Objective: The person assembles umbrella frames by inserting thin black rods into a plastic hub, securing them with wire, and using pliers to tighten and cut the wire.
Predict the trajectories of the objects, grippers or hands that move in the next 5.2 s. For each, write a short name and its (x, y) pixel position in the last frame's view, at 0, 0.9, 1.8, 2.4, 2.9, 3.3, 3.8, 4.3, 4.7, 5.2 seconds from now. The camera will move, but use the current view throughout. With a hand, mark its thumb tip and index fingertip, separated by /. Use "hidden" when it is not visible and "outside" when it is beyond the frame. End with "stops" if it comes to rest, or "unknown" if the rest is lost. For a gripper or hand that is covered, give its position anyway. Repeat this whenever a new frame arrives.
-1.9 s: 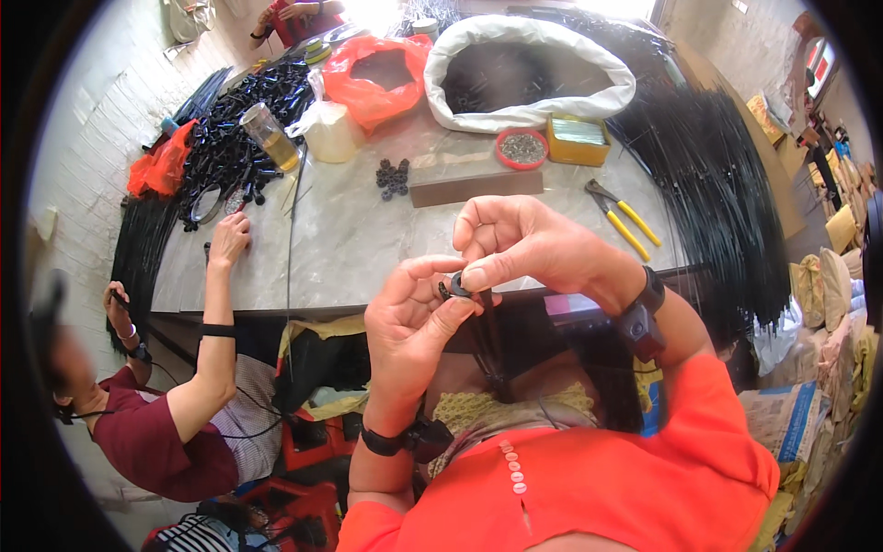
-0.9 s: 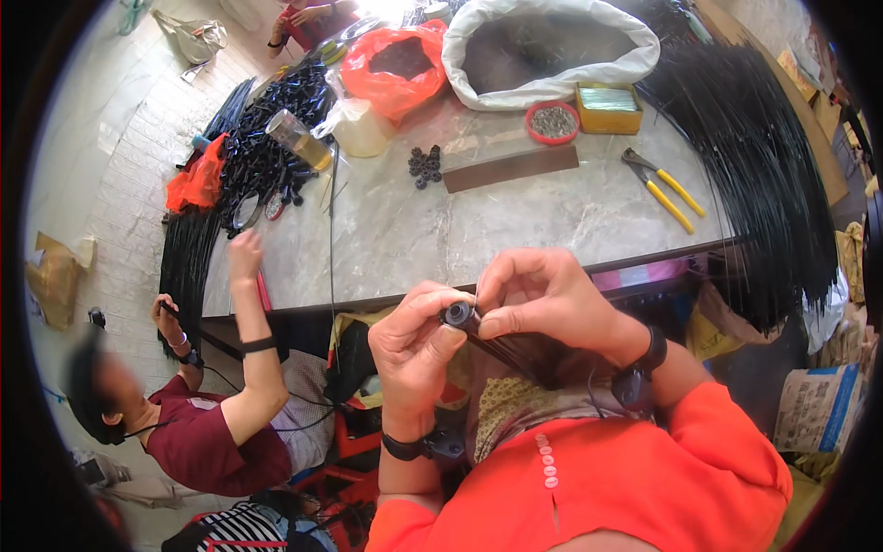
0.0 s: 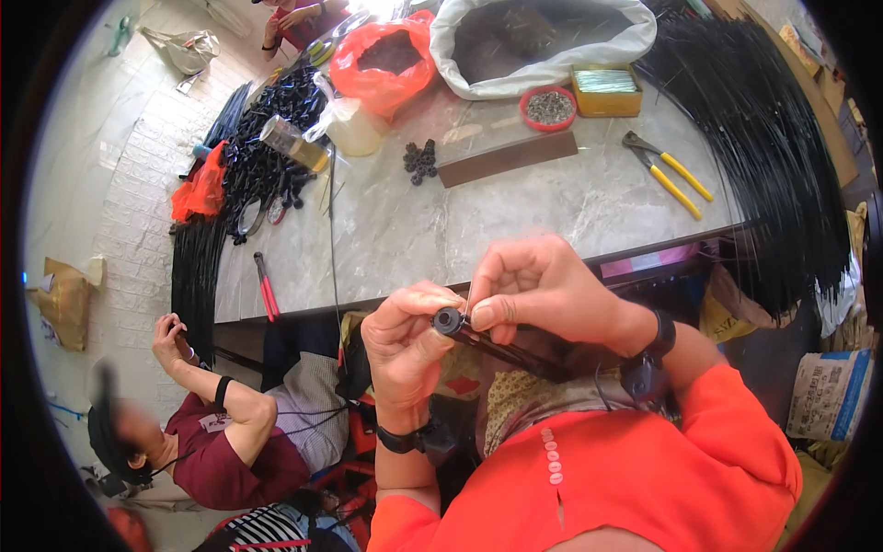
black umbrella rib bundle with plastic hub: (454, 326) (506, 293) (564, 288) (583, 281) (593, 279) (598, 277) (592, 270) (524, 266) (481, 297) (470, 326)
thin silver binding wire: (465, 315) (491, 295) (546, 280) (565, 280) (569, 274) (581, 267) (572, 260) (530, 275) (493, 288) (485, 328)
left hand: (456, 336)/(447, 305) (516, 327)/(483, 239) (558, 303)/(520, 236) (571, 309)/(556, 287) (580, 305)/(560, 270) (587, 293)/(578, 257) (574, 283)/(585, 250) (528, 290)/(479, 257) (493, 311)/(466, 270) (486, 353)/(463, 309)
right hand: (475, 311)/(476, 305) (524, 306)/(511, 269) (572, 303)/(559, 274) (589, 295)/(585, 264) (595, 296)/(585, 263) (598, 295)/(590, 255) (590, 287)/(579, 244) (525, 304)/(532, 274) (505, 352)/(481, 333) (506, 349)/(506, 373)

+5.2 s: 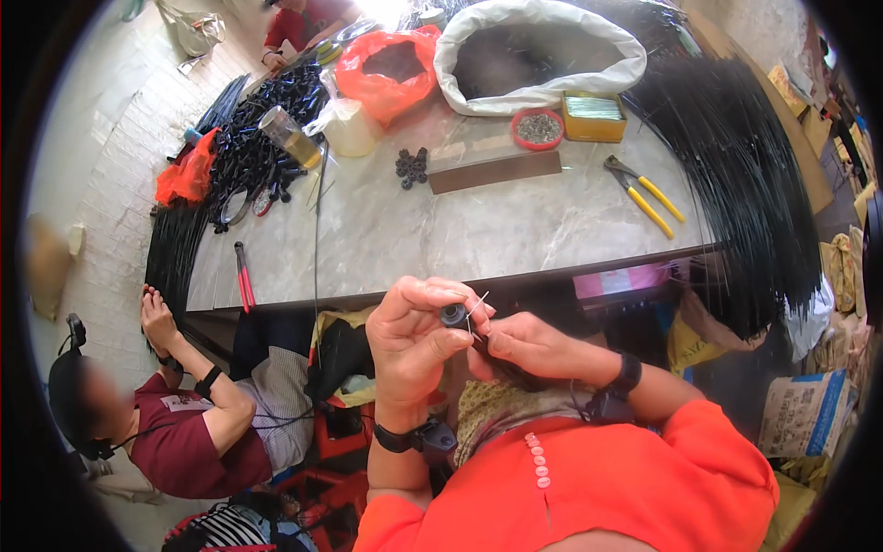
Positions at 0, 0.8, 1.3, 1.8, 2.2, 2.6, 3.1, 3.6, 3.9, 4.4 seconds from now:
black umbrella rib bundle with plastic hub: (455, 316) (447, 303) (442, 295) (457, 300) (449, 297) (452, 301) (446, 293) (450, 293) (483, 311) (461, 292)
yellow-handled pliers: (639, 190) (639, 190) (639, 190) (639, 179) (554, 299) (530, 303) (529, 281) (525, 277) (563, 322) (542, 294)
thin silver binding wire: (473, 313) (467, 301) (465, 289) (481, 294) (472, 292) (468, 300) (462, 289) (466, 292) (502, 321) (480, 292)
left hand: (472, 339)/(453, 294) (466, 314)/(445, 288) (457, 305)/(438, 279) (470, 315)/(448, 279) (464, 314)/(442, 281) (468, 320)/(448, 283) (464, 306)/(442, 281) (464, 310)/(441, 275) (489, 332)/(469, 281) (475, 306)/(451, 266)
right hand: (488, 341)/(485, 369) (478, 319)/(482, 283) (545, 244)/(556, 205) (645, 178)/(641, 187) (581, 328)/(553, 301) (562, 334)/(531, 304) (561, 290)/(547, 253) (556, 317)/(549, 255) (588, 396)/(588, 351) (569, 322)/(565, 279)

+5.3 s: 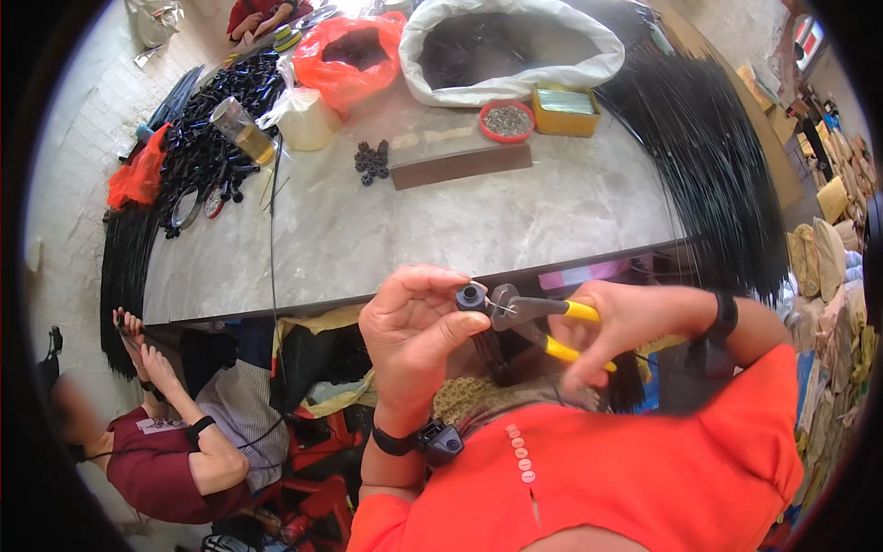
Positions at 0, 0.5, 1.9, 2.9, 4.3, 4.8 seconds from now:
black umbrella rib bundle with plastic hub: (472, 298) (459, 289) (453, 280) (463, 294) (438, 290) (424, 279)
yellow-handled pliers: (549, 323) (544, 304) (548, 295) (539, 310) (537, 228) (566, 188)
thin silver binding wire: (494, 305) (480, 284) hidden hidden hidden hidden
left hand: (480, 316)/(456, 279) (469, 304)/(450, 274) (464, 295)/(447, 268) (475, 314)/(452, 281) (442, 301)/(429, 274) (434, 292)/(414, 264)
right hand: (571, 391)/(577, 363) (569, 334)/(556, 277) (566, 319)/(551, 282) (550, 325)/(535, 270) (531, 261)/(544, 234) (566, 200)/(582, 184)

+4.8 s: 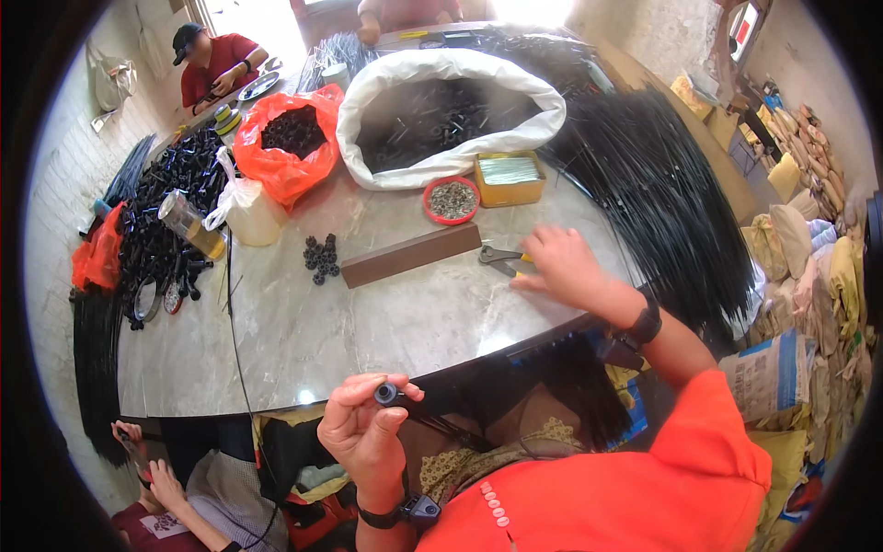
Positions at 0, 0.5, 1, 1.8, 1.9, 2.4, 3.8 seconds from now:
black umbrella rib bundle with plastic hub: (390, 396) (388, 401) (394, 409) (403, 421) (401, 420) (393, 423) (390, 423)
left hand: (402, 409)/(378, 380) (399, 413)/(378, 385) (404, 420)/(383, 394) (417, 436)/(393, 410) (413, 434)/(389, 409) (406, 437)/(380, 413) (407, 439)/(374, 418)
right hand: (520, 271)/(534, 253) (467, 197)/(462, 195) (439, 203)/(440, 209) (455, 379)/(447, 373) (448, 389)/(436, 383) (437, 410)/(434, 400) (416, 420)/(407, 415)

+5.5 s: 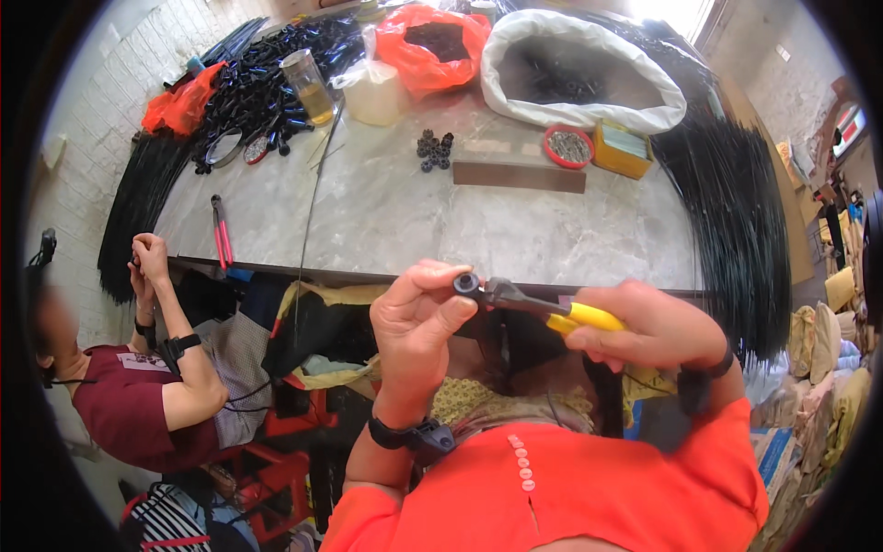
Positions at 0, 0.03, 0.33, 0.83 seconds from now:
yellow-handled pliers: (552, 309) (550, 305) (553, 308) (573, 307)
left hand: (466, 298)/(454, 269) (470, 297)/(457, 269) (479, 304)/(468, 272) (488, 307)/(480, 274)
right hand: (575, 340)/(585, 338) (571, 337)/(582, 335) (572, 340)/(572, 339) (598, 339)/(579, 325)

